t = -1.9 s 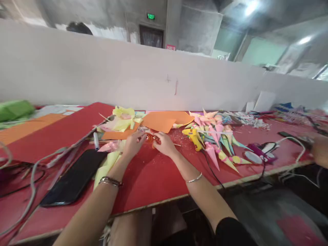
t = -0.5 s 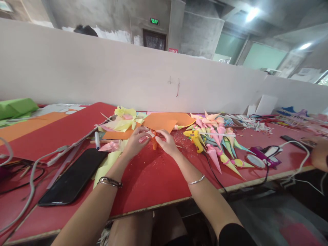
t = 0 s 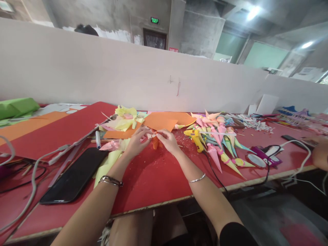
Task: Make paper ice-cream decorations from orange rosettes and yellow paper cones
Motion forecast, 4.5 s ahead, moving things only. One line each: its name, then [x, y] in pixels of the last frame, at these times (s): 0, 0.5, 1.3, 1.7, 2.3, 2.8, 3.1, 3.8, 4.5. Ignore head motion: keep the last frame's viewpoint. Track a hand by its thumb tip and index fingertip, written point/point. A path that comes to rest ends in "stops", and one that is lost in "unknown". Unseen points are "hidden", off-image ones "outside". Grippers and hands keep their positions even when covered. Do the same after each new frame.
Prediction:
orange paper rosette: [155, 141] [155, 141] [155, 142] [154, 137] [155, 144] [152, 145] [150, 144] [154, 148] [154, 148]
yellow hot glue gun: [195, 137] [195, 137] [195, 137] [195, 137] [195, 136] [193, 116] [178, 126] [170, 136] [171, 137]
left hand: [150, 138]/[153, 135] [152, 138]/[153, 137] [153, 139]/[153, 141] [148, 134]/[149, 135] [149, 147]/[149, 149] [139, 146]/[146, 146] [134, 145]/[145, 144] [139, 151]/[150, 150] [139, 151]/[151, 150]
right hand: [157, 134]/[154, 134] [158, 133]/[156, 133] [157, 133]/[156, 134] [161, 130]/[159, 130] [196, 147]/[201, 140] [196, 124]/[196, 121] [178, 138]/[181, 131] [176, 146]/[176, 140] [177, 146]/[175, 139]

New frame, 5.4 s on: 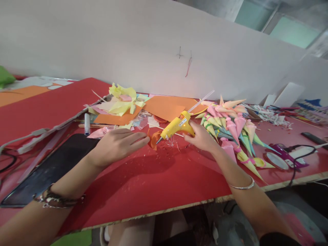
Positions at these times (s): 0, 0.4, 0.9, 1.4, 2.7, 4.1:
orange paper rosette: [155, 141] [155, 140] [155, 140] hidden [148, 134] [147, 135]
yellow hot glue gun: [178, 125] [178, 124] [178, 124] [188, 117] [195, 116] [198, 125]
right hand: [184, 135]/[183, 129] [184, 134]/[183, 128] [184, 133]/[183, 128] [187, 128]/[192, 120] [199, 125]/[201, 124] [184, 135]/[183, 135]

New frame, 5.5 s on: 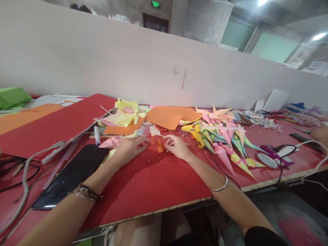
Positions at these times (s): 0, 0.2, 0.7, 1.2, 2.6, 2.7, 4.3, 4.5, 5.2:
orange paper rosette: [157, 144] [158, 144] [157, 144] [158, 148] [158, 152] [158, 152] [156, 152] [158, 147] [159, 144]
left hand: [145, 144]/[148, 144] [145, 145]/[148, 145] [146, 146]/[147, 146] [150, 150]/[151, 151] [150, 150]/[151, 152] [150, 150]/[151, 152] [153, 153]/[151, 155] [151, 149]/[151, 150] [151, 148]/[152, 148]
right hand: [165, 146]/[163, 141] [167, 146]/[164, 146] [167, 148]/[169, 149] [168, 147]/[174, 150] [165, 155]/[172, 160] [165, 155]/[171, 160] [164, 155]/[165, 156] [164, 152]/[165, 153] [164, 148]/[164, 148]

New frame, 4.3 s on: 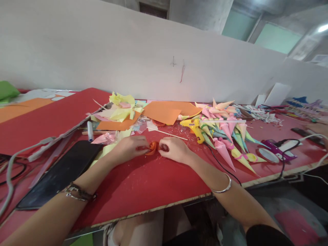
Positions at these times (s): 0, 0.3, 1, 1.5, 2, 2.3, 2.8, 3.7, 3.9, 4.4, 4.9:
orange paper rosette: [153, 148] [155, 143] [156, 140] [154, 147] [153, 147] [153, 147] [153, 147] [154, 150] stops
left hand: [149, 149]/[147, 151] [147, 144]/[148, 146] [147, 143]/[148, 144] [149, 147]/[148, 149] [150, 147]/[149, 149] [149, 147]/[150, 149] [149, 147]/[150, 149] [150, 148]/[150, 149] [150, 148]/[150, 149] [150, 148]/[151, 150] [151, 151]/[151, 153]
right hand: [161, 151]/[162, 151] [161, 148]/[162, 149] [162, 143]/[161, 143] [161, 146]/[161, 148] [158, 141]/[155, 141] [158, 140]/[155, 141] [158, 141]/[154, 141] [157, 145]/[157, 146] [157, 145]/[157, 147] [156, 145]/[156, 146] [157, 143]/[155, 145]

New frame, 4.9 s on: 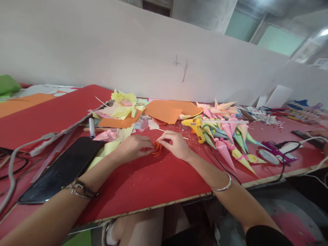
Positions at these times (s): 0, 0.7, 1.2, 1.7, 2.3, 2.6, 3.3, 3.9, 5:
left hand: [153, 149]/[152, 151] [154, 149]/[152, 152] [154, 147]/[156, 142] [154, 150]/[155, 141] [151, 146]/[154, 139] [154, 154]/[155, 142] [153, 150]/[154, 143] [152, 145]/[149, 144] [148, 140]/[150, 138]
right hand: [158, 141]/[156, 144] [160, 139]/[159, 143] [157, 144]/[156, 147] [163, 137]/[159, 139] [159, 157]/[153, 140] [159, 161]/[154, 142] [158, 156]/[155, 139] [162, 153]/[154, 135] [158, 151]/[155, 142]

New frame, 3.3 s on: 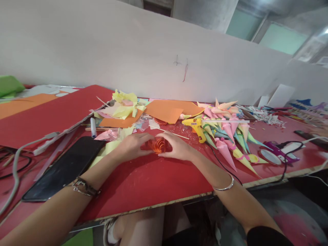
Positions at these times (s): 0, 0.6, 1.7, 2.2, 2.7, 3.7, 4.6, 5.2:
orange paper rosette: [159, 145] [158, 142] [156, 142] [158, 140] [156, 143] [151, 138] [153, 141] [152, 148]
left hand: [154, 150]/[154, 143] [152, 144]/[150, 144] [148, 140]/[150, 138] [149, 143]/[158, 132] [157, 150]/[162, 132] [151, 141]/[155, 129] [155, 147]/[155, 139] [147, 135]/[152, 125]
right hand: [158, 155]/[155, 139] [163, 152]/[155, 134] [159, 151]/[155, 141] [158, 148]/[157, 141] [157, 151]/[155, 139] [163, 137]/[162, 139] [162, 141]/[163, 144] [164, 140]/[167, 141]

